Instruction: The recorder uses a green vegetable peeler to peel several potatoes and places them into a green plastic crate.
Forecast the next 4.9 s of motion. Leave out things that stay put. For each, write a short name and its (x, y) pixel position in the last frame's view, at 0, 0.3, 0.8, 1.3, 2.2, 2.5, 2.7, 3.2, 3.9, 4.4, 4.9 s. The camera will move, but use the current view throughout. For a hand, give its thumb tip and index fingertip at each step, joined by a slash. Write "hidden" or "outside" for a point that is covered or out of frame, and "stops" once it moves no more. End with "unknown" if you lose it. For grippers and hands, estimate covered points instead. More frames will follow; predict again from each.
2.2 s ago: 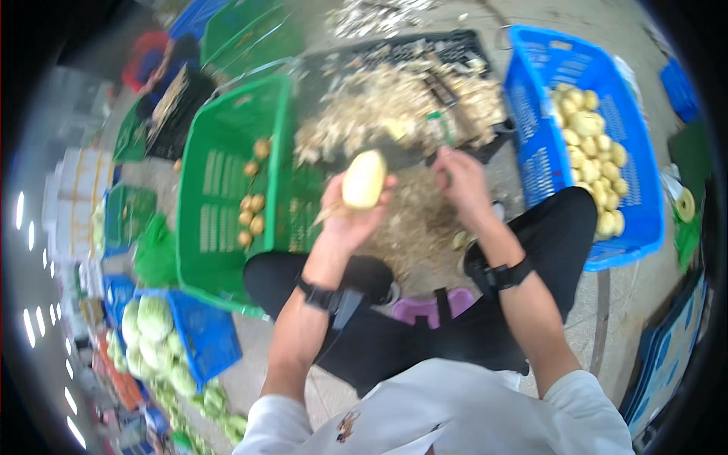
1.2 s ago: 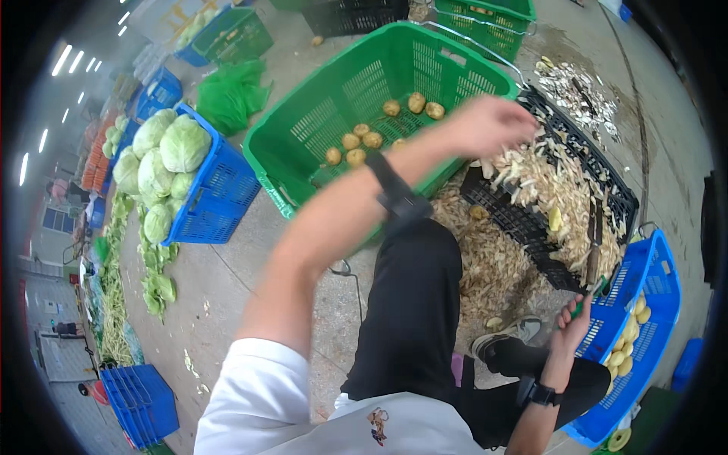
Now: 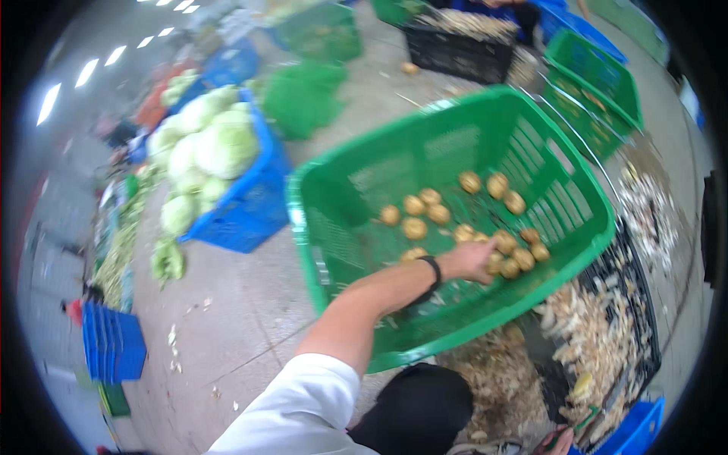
green vegetable peeler: (584, 425) (578, 418) (567, 444) (561, 427) (555, 414) (536, 423) (564, 406) (558, 404) (553, 430) (566, 422) (543, 430)
large tapered potato: (488, 262) (565, 264) (540, 426) (528, 424) (527, 410) (536, 398) (539, 417) (530, 399) (529, 414) (529, 415) (527, 422)
left hand: (489, 280)/(495, 247) (580, 264)/(564, 244) (565, 400)/(559, 421) (549, 400)/(543, 421) (545, 387)/(544, 396) (552, 374)/(550, 393) (556, 395)/(552, 411) (546, 374)/(546, 397) (555, 386)/(548, 410) (553, 390)/(550, 413) (551, 400)/(548, 418)
right hand: (570, 430)/(557, 433) (573, 424)/(570, 415) outside (542, 447)/(532, 447) (546, 427)/(533, 431) (524, 440)/(522, 438) (552, 422)/(544, 426) (542, 426)/(541, 425) (536, 448)/(527, 446) (550, 436)/(544, 436) (531, 447)/(527, 443)

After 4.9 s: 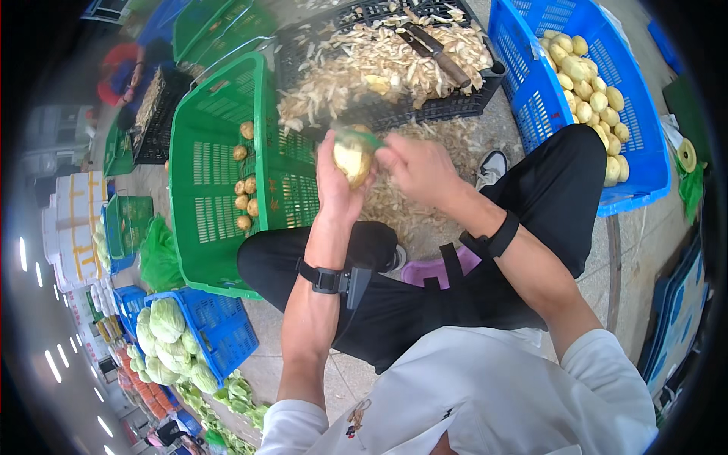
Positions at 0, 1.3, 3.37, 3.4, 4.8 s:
green vegetable peeler: (364, 139) (402, 106) (399, 101) (390, 111) (371, 125)
right hand: (381, 153)/(393, 154) (419, 123)/(434, 134) (407, 126)/(419, 136) (410, 128)/(422, 139) (390, 140)/(408, 141)

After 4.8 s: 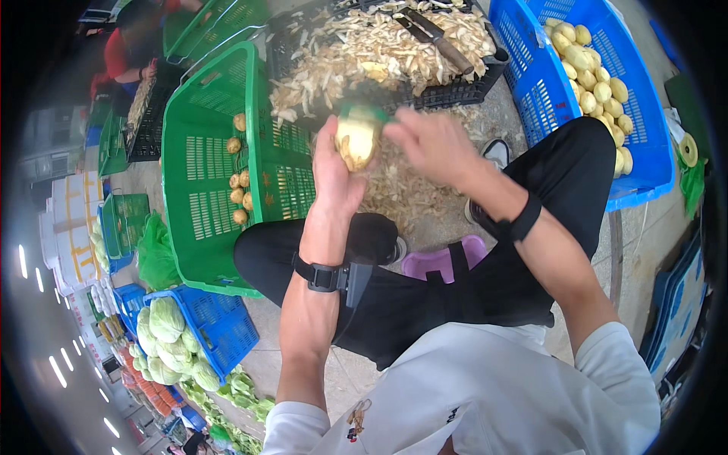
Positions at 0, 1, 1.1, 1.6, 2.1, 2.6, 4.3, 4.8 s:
green vegetable peeler: (369, 115) (367, 124) (384, 90) (372, 108) (401, 74) (404, 72) (381, 98) (370, 102)
left hand: (326, 120)/(359, 113) (327, 115)/(357, 111) (332, 117)/(362, 116) (359, 129)/(357, 120) (319, 109)/(363, 102) (335, 111)/(377, 115) (361, 128)/(348, 117) (384, 133)/(355, 114)
right hand: (389, 130)/(408, 131) (388, 139)/(403, 144) (400, 106)/(417, 118) (400, 115)/(420, 132) (419, 100)/(429, 122) (417, 93)/(431, 102) (396, 106)/(419, 122) (400, 110)/(425, 123)

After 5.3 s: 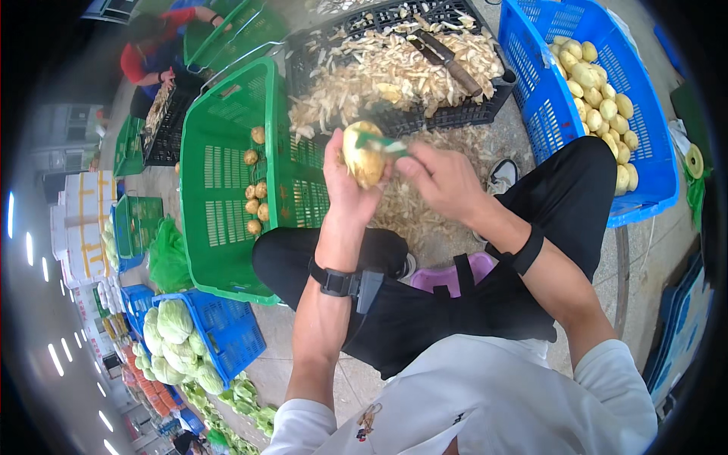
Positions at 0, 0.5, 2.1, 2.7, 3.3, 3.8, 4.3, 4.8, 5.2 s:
green vegetable peeler: (383, 144) (374, 144) (389, 111) (409, 111) (448, 70) (395, 119) (405, 103) (420, 107) (397, 131)
large tapered potato: (364, 154) (370, 152) (372, 156) (364, 140) (390, 121) (382, 146) (378, 138) (380, 148) (383, 152)
left hand: (334, 132)/(371, 128) (339, 133)/(376, 131) (328, 137)/(381, 133) (368, 133)/(361, 116) (387, 134)/(388, 114) (396, 153)/(377, 129) (365, 139)/(382, 130) stops
right hand: (402, 162)/(412, 163) (402, 147)/(419, 153) (410, 129)/(428, 143) (412, 130)/(412, 139) (431, 95)/(437, 90) (421, 118)/(437, 127) (417, 126)/(435, 132) (419, 129)/(431, 135) (418, 141)/(436, 145)

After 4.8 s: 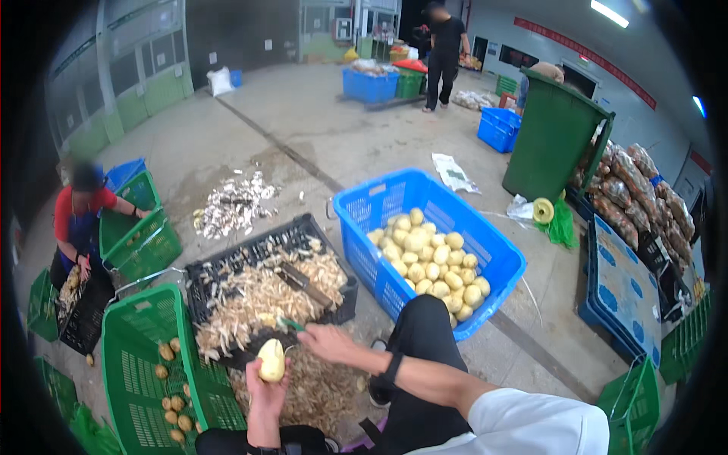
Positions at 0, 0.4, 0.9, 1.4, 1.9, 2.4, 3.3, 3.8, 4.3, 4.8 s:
green vegetable peeler: (291, 325) (280, 347) (286, 311) (273, 344) (280, 322) (285, 318) (309, 321) (442, 244) (348, 269) (307, 311)
large tapered potato: (271, 361) (274, 363) (262, 349) (271, 358) (273, 357) (263, 359) (290, 337) hidden hidden hidden
left hand: (253, 358)/(270, 348) (255, 357)/(273, 348) (261, 353)/(262, 338) (253, 356)/(270, 346) (261, 359)/(279, 347) (247, 360)/(268, 347) (267, 353)/(255, 325) (314, 366)/(301, 363) (120, 310)/(125, 299) (204, 378)/(186, 365)
right hand: (294, 342)/(305, 344) (296, 351)/(309, 350) (299, 330)/(310, 337) (290, 351)/(301, 353) (297, 332)/(309, 333) (294, 335)/(308, 340) (302, 339)/(291, 326) (423, 231)/(409, 230) (339, 273)/(332, 271) (303, 316)/(305, 312)

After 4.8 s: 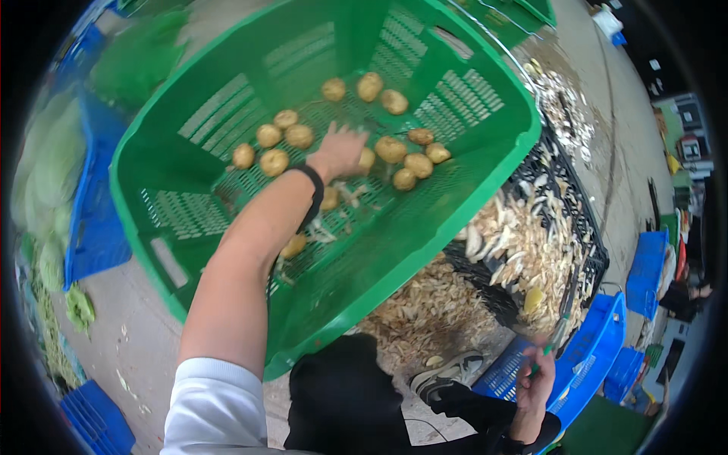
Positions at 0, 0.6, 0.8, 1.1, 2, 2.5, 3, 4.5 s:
green vegetable peeler: (546, 350) (516, 348) (559, 362) (543, 383) (504, 371) (505, 358) (527, 348) (548, 348)
round potato: (345, 151) (357, 113) (590, 293) (553, 416) (511, 384) (515, 390) (523, 393) (533, 388)
left hand: (364, 170)/(366, 131) (344, 91)/(354, 89) (532, 157)/(528, 179) (550, 344)/(550, 352) (501, 334)/(504, 340) (507, 331)/(509, 347) (512, 336)/(516, 352) (524, 335)/(530, 352)
right hand: (543, 350)/(540, 339) (509, 361)/(503, 356) (553, 374)/(539, 368) (531, 407)/(529, 398) (506, 392)/(495, 386) (507, 378)/(496, 374) (518, 363)/(507, 363) (536, 366)/(521, 368)

